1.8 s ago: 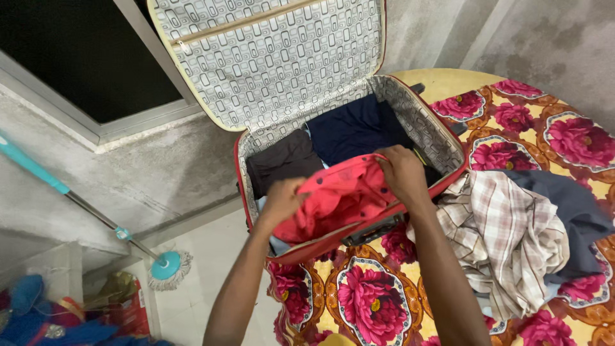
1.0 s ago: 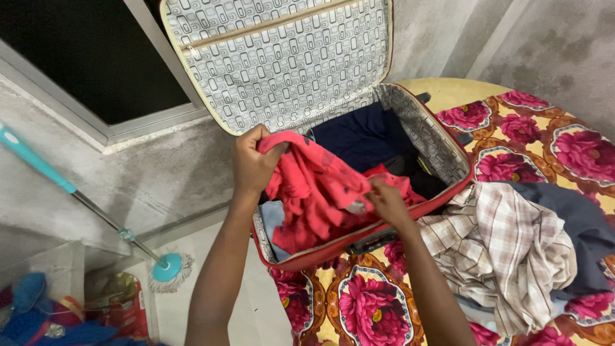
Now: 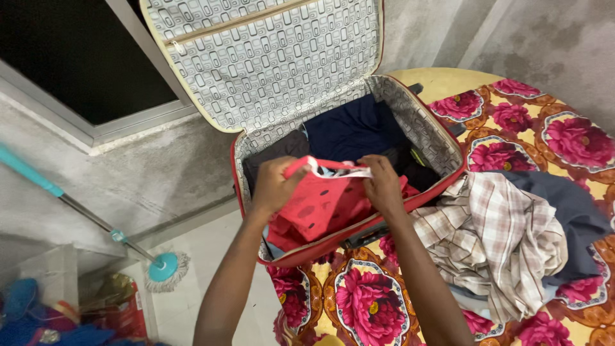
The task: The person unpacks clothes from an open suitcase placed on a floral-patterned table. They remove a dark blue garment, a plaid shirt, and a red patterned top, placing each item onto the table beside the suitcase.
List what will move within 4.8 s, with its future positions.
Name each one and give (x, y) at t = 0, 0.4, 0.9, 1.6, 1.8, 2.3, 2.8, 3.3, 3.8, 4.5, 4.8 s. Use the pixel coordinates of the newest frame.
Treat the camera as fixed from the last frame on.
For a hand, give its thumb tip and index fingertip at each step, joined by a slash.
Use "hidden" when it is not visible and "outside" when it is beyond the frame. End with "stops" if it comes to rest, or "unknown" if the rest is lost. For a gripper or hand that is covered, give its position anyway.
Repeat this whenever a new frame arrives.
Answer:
red polka-dot top: (325, 202) (321, 201) (322, 205) (320, 192) (328, 188) (337, 183) (346, 178) (347, 183) (346, 197) (321, 188) (350, 183)
left hand: (310, 167)/(301, 169) (289, 155)/(282, 142) (329, 173)/(324, 183) (311, 164)/(317, 155) (319, 156)/(310, 149) (349, 211)/(336, 200) (264, 141)/(271, 154) (293, 154)/(289, 152) (355, 207)/(338, 162) (320, 154)/(327, 156) (317, 193)/(302, 184)
right hand: (371, 178)/(364, 160) (374, 173)/(379, 166) (357, 198)/(361, 190) (355, 194)/(358, 180) (380, 174)/(373, 155) (387, 148)/(381, 136) (433, 125)/(445, 119) (434, 136)/(424, 133) (383, 163)/(389, 145) (359, 198)/(358, 191) (433, 148)/(433, 146)

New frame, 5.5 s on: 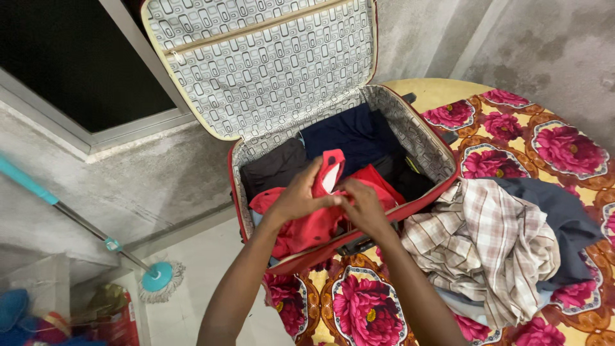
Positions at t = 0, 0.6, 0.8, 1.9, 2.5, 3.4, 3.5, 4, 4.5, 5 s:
red polka-dot top: (312, 213) (321, 207) (324, 212) (320, 198) (312, 196) (333, 199) (333, 199) (341, 198) (312, 210) (330, 199)
left hand: (337, 200)/(322, 155) (326, 186)/(319, 176) (338, 203)/(328, 178) (289, 159)/(284, 155) (314, 158)/(311, 172) (337, 211)/(329, 202) (334, 209)/(321, 209) (333, 207)/(324, 194) (310, 158)/(307, 163) (305, 196)/(299, 174)
right hand: (335, 197)/(338, 188) (346, 186)/(353, 167) (360, 174)/(356, 165) (363, 164)/(362, 160) (342, 206)/(348, 189) (364, 174)/(373, 136) (366, 169)/(369, 143) (372, 161)/(374, 143) (338, 208)/(339, 187) (377, 158)/(378, 168)

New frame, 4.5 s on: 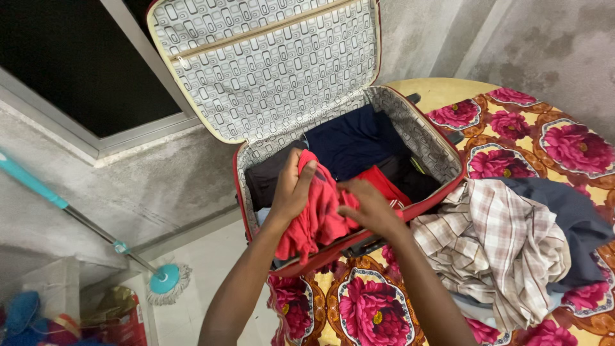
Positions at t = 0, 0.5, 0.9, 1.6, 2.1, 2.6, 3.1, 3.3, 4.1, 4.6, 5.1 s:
red polka-dot top: (315, 211) (333, 201) (329, 217) (326, 199) (313, 190) (335, 208) (323, 208) (324, 206) (303, 211) (320, 202) (308, 208)
left hand: (313, 160)/(309, 165) (308, 198)/(302, 177) (336, 196)/(330, 185) (295, 162)/(284, 161) (256, 130)/(243, 144) (324, 194)/(318, 190) (316, 203)/(320, 209) (298, 198)/(303, 203) (323, 202)/(324, 206) (339, 206)/(334, 201) (340, 207)/(337, 203)
right hand: (341, 210)/(342, 189) (379, 160)/(380, 170) (346, 176)/(351, 169) (380, 172)/(379, 173) (381, 184)/(389, 173) (364, 175)/(367, 170) (356, 186)/(357, 174) (375, 174)/(375, 170) (349, 201)/(349, 199) (369, 167)/(365, 167) (357, 194)/(355, 190)

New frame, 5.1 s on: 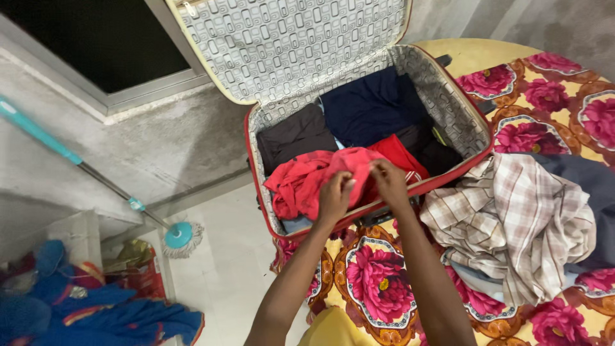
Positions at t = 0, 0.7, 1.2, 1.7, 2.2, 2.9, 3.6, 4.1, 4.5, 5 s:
red polka-dot top: (320, 181) (317, 183) (322, 179) (328, 182) (326, 184) (331, 185) (338, 190) (333, 187) (338, 177) (331, 183)
left hand: (353, 181)/(350, 177) (342, 181)/(339, 179) (337, 187)/(336, 186) (334, 190)/(327, 184) (349, 184)/(348, 181) (316, 181)/(315, 181) (334, 191)/(331, 181) (335, 217)/(323, 205) (329, 194)/(322, 185) (314, 149)/(314, 148)
right hand: (372, 168)/(370, 163) (363, 176)/(361, 167) (363, 176)/(354, 173) (373, 170)/(370, 169) (357, 187)/(350, 174) (345, 194)/(342, 177) (364, 178)/(355, 171) (363, 166)/(366, 164) (365, 151)/(361, 149) (373, 167)/(372, 160)

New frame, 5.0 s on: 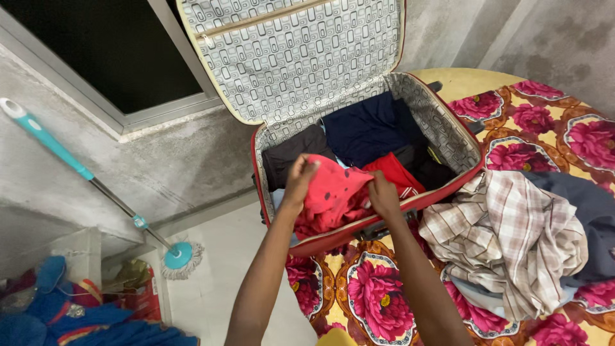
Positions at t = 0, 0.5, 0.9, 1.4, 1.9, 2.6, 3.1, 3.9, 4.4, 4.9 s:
red polka-dot top: (332, 195) (337, 201) (328, 183) (334, 189) (327, 193) (317, 193) (344, 173) (347, 175) (328, 175) (341, 169)
left hand: (317, 162)/(316, 161) (320, 199)/(317, 198) (326, 158)/(324, 145) (343, 194)/(332, 187) (318, 198)/(312, 191) (336, 188)/(339, 186) (300, 146)/(307, 150) (355, 189)/(333, 156) (318, 159)/(316, 149) (326, 152)/(328, 150)
right hand: (371, 180)/(370, 174) (370, 177)/(371, 172) (356, 190)/(357, 183) (384, 154)/(378, 156) (347, 203)/(348, 192) (365, 169)/(359, 164) (403, 150)/(400, 153) (377, 146)/(377, 139) (365, 192)/(364, 176) (379, 152)/(393, 129)

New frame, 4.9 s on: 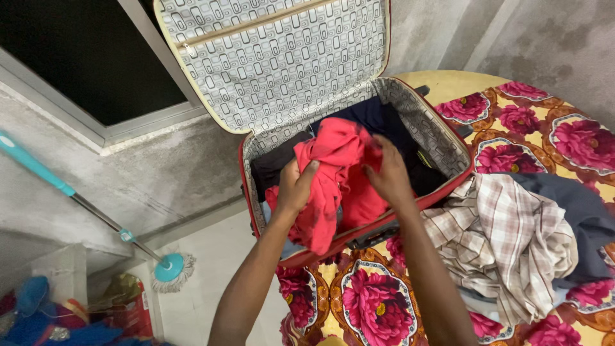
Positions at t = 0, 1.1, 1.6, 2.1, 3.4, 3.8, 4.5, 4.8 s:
red polka-dot top: (332, 178) (329, 199) (331, 196) (326, 193) (341, 188) (335, 192) (527, 203) (524, 224)
left hand: (315, 161)/(318, 159) (321, 184)/(297, 172) (313, 159)/(319, 164) (314, 148)/(318, 147) (314, 186)/(316, 180) (323, 192)/(344, 186) (484, 171)/(476, 156) (505, 227)/(496, 191)
right hand: (369, 159)/(382, 135) (362, 163)/(364, 168) (354, 193)/(362, 171) (352, 198)/(352, 186) (377, 175)/(377, 157) (359, 196)/(364, 172) (582, 224)/outside (521, 239)/(572, 222)

